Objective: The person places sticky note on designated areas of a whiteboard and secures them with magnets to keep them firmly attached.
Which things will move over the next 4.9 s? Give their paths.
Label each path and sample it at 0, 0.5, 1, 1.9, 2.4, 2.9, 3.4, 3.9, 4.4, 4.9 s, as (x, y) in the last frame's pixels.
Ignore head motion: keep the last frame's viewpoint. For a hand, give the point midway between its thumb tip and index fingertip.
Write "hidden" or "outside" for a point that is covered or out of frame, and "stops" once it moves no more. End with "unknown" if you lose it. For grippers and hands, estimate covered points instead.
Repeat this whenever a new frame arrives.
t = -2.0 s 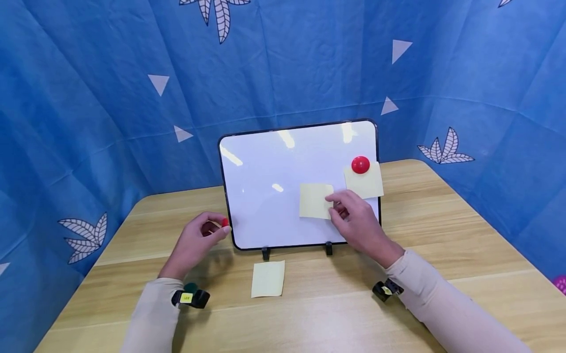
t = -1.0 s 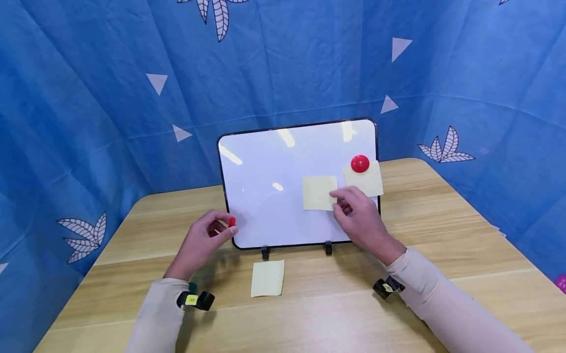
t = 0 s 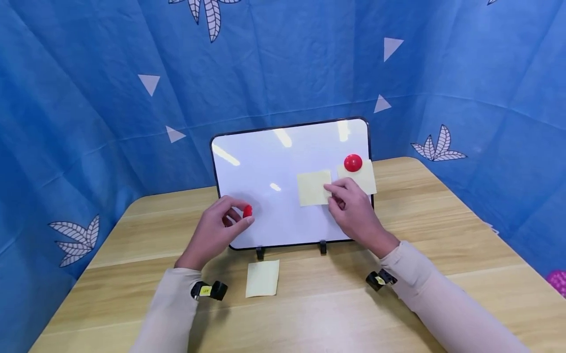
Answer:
red round magnet: (248, 211) (270, 194) (288, 184) (304, 176) (309, 174) stops
left hand: (248, 215) (271, 198) (289, 186) (304, 183) (309, 182) (311, 180) (312, 178) (312, 179) (298, 190) (281, 199)

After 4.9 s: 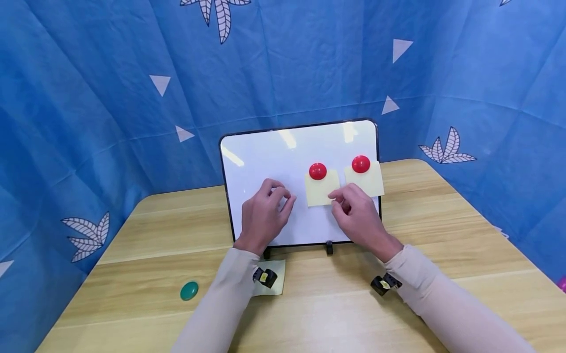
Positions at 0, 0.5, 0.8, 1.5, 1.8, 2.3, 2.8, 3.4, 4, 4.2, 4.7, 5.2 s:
yellow sticky note: (273, 279) (273, 279) (273, 279) (273, 279) (273, 279) (273, 279) (273, 279) (273, 279) (261, 278) (260, 274) (255, 268) (259, 266)
green round magnet: (189, 290) (189, 290) (189, 290) (189, 290) (189, 290) (189, 290) (189, 290) (189, 290) (189, 290) (187, 293) (193, 288) (209, 273)
left hand: (288, 199) (277, 215) (275, 222) (253, 240) (243, 246) (220, 249) (201, 262) (195, 274) (185, 282) (185, 285) (194, 282) (209, 268)
right hand: (329, 201) (308, 225) (301, 240) (291, 265) (288, 273) (283, 286) (287, 286) (288, 291) (285, 287) (284, 284) (281, 279) (281, 277)

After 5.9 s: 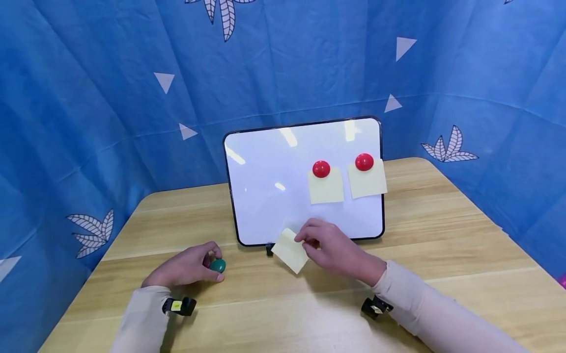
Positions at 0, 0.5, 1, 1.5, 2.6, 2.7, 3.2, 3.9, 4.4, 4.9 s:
yellow sticky note: (291, 251) (305, 255) (303, 254) (301, 258) (302, 255) (300, 256) (299, 257) (299, 254) (297, 251) (296, 231)
green round magnet: (218, 266) (218, 266) (218, 266) (218, 264) (224, 255) (224, 255) (224, 247) (224, 242) stops
left hand: (219, 270) (218, 270) (218, 269) (218, 268) (223, 256) (223, 256) (224, 250) (223, 243) stops
right hand: (297, 246) (302, 245) (302, 245) (301, 251) (299, 249) (298, 250) (298, 251) (298, 249) (296, 243) (297, 222)

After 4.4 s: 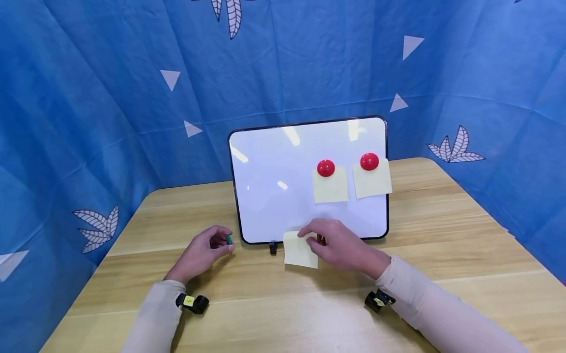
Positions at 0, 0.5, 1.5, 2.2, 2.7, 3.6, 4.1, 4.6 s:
yellow sticky note: (301, 250) (300, 230) (290, 205) (287, 191) (285, 191) stops
green round magnet: (229, 239) (228, 239) (228, 240) (230, 239) (227, 223) (241, 200) (253, 190) (261, 187)
left hand: (228, 242) (228, 240) (227, 241) (230, 242) (226, 225) (242, 200) (255, 191) (261, 188)
right hand: (300, 242) (301, 221) (291, 197) (286, 186) stops

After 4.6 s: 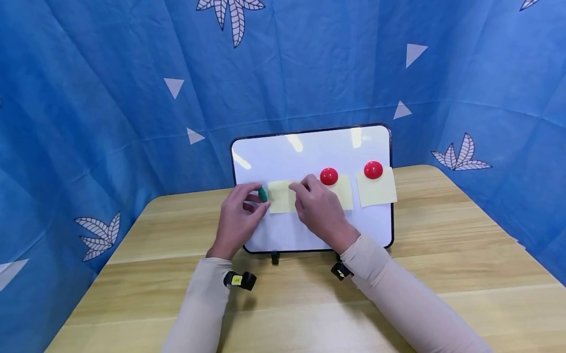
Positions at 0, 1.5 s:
green round magnet: (263, 194) (283, 179)
left hand: (263, 195) (281, 178)

